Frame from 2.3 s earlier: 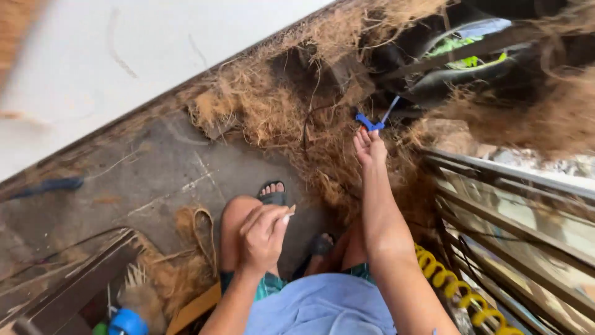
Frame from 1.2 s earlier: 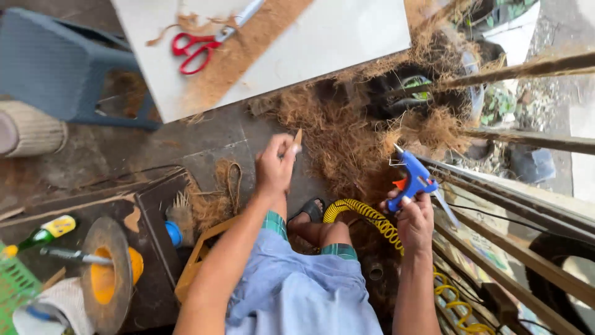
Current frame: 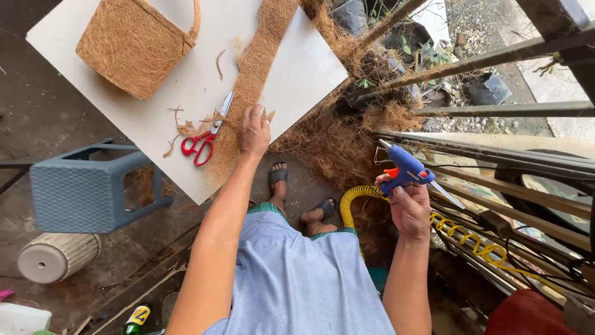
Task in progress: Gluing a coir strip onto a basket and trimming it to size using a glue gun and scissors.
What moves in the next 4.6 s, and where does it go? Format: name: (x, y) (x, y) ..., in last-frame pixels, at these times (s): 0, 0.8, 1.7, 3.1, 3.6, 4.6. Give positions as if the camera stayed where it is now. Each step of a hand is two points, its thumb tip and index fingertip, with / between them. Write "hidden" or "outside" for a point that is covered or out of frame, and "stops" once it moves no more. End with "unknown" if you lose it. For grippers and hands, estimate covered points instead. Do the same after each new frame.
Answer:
blue hot glue gun: (405, 168) (295, 146) (197, 214) (179, 200) (173, 186) (280, 210)
red-handled scissors: (210, 135) (210, 135) (210, 135) (210, 135) (214, 130) (345, 206)
left hand: (260, 121)/(261, 106) (298, 196)/(295, 165) (202, 225)/(205, 231) (176, 211)/(180, 208) (172, 197)/(176, 197) (275, 217)/(276, 216)
right hand: (397, 188)/(400, 169) (302, 172)/(312, 158) (208, 125)/(225, 128) (206, 96)/(208, 77) (212, 124)/(222, 117) (333, 200)/(335, 195)

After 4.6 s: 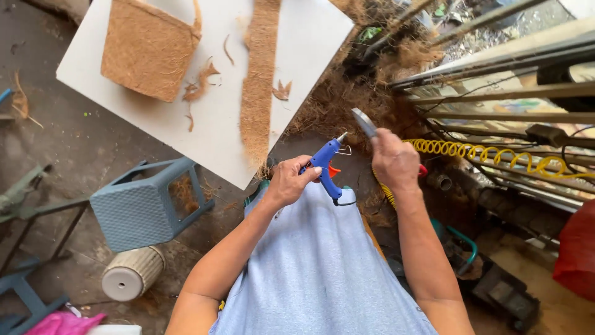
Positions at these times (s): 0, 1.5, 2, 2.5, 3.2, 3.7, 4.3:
blue hot glue gun: (324, 162) (358, 166) (351, 168) (356, 174) (329, 159) (255, 195) (135, 170)
red-handled scissors: (386, 144) (436, 171) (425, 170) (387, 151) (418, 140) (305, 99) (243, 104)
left hand: (322, 169)/(322, 169) (353, 173)/(350, 158) (344, 172)/(350, 159) (349, 175)/(357, 165) (326, 171)/(320, 159) (256, 203)/(254, 192) (132, 190)/(138, 170)
right hand: (372, 142)/(373, 137) (425, 168)/(429, 165) (409, 174)/(414, 168) (379, 167)/(378, 156) (403, 140)/(409, 125) (290, 106)/(293, 91) (252, 126)/(258, 138)

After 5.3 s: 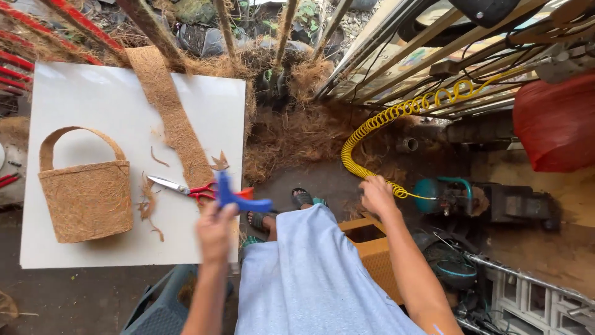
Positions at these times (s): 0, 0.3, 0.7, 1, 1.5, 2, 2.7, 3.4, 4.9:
blue hot glue gun: (230, 195) (370, 171) (454, 149) (498, 142) (451, 117) (423, 108) (358, 93) (224, 103) outside
left hand: (234, 204)/(231, 199) (368, 180)/(360, 180) (453, 159)/(440, 164) (475, 113)/(463, 99) (448, 134)/(448, 131) (442, 115)/(424, 120) (371, 95)/(368, 94) (274, 101)/(258, 104) (43, 50)/(53, 75)
right hand: (358, 195)/(358, 187) (385, 202)/(384, 180) (448, 170)/(455, 162) (480, 155)/(480, 155) (446, 130)/(448, 126) (424, 122)/(422, 116) (432, 133)/(430, 135) (303, 121)/(296, 114) (236, 1)/outside

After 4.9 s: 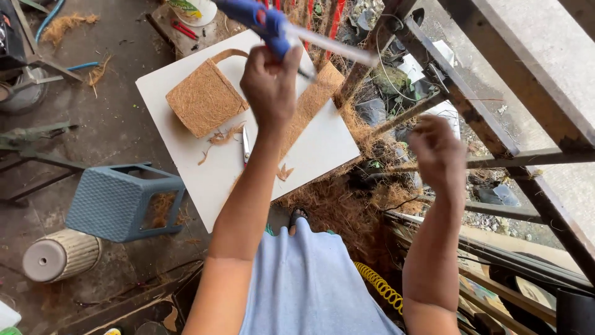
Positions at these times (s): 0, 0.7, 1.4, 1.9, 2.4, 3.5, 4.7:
blue hot glue gun: (260, 19) (331, 143) (326, 145) stops
small bunch of leaf-shaped coir cutouts: (284, 173) (284, 173) (284, 173) (284, 173) (289, 173) (243, 176) (239, 179)
left hand: (302, 49)/(288, 59) (333, 162)/(330, 158) (321, 177)/(315, 165) (259, 200)/(258, 193) (251, 198)/(253, 189) (241, 178)/(241, 174) (239, 179)/(233, 166)
right hand: (417, 134)/(418, 125) (333, 162)/(334, 156) (331, 164)/(340, 151) (298, 182)/(301, 174) (287, 179)/(300, 176) (249, 184)/(256, 178) (250, 178)/(245, 183)

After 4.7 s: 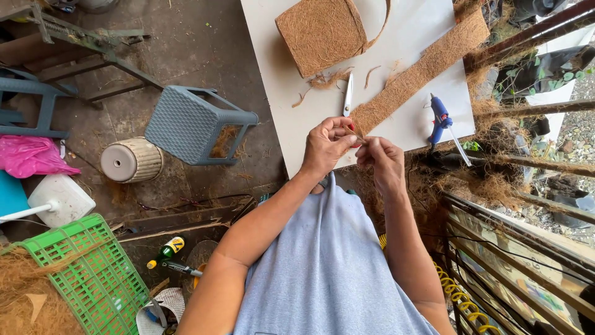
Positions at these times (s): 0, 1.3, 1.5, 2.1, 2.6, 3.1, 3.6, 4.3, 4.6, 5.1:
small bunch of leaf-shaped coir cutouts: (360, 137) (346, 144) (342, 146) (335, 145) (336, 148) (336, 149) (310, 145) (225, 119) (213, 109) (213, 93)
left hand: (357, 137)/(352, 121) (349, 149)/(346, 139) (344, 152)/(342, 142) (342, 155)/(340, 142) (343, 156)/(342, 142) (340, 157)/(341, 141) (308, 154)/(305, 135) (212, 125)/(211, 119) (207, 120)/(203, 106) (207, 97)/(205, 90)
right hand: (371, 138)/(361, 143) (359, 151)/(359, 145) (351, 153)/(350, 150) (353, 154)/(349, 150) (348, 157)/(348, 159) (355, 155)/(346, 160) (316, 150)/(313, 156) (240, 118)/(236, 131) (220, 113)/(217, 124) (225, 94)/(218, 107)

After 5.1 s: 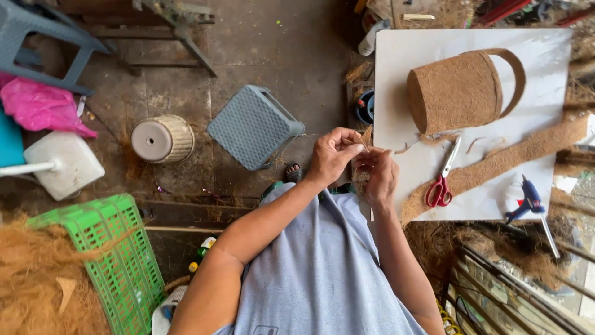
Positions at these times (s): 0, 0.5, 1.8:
small bunch of leaf-shaped coir cutouts: (364, 140) (375, 119) (434, 117)
left hand: (362, 146)/(360, 137) (374, 125)/(367, 115) (433, 107)/(439, 102)
right hand: (383, 149)/(364, 155) (387, 127)/(380, 131) (439, 115)/(444, 113)

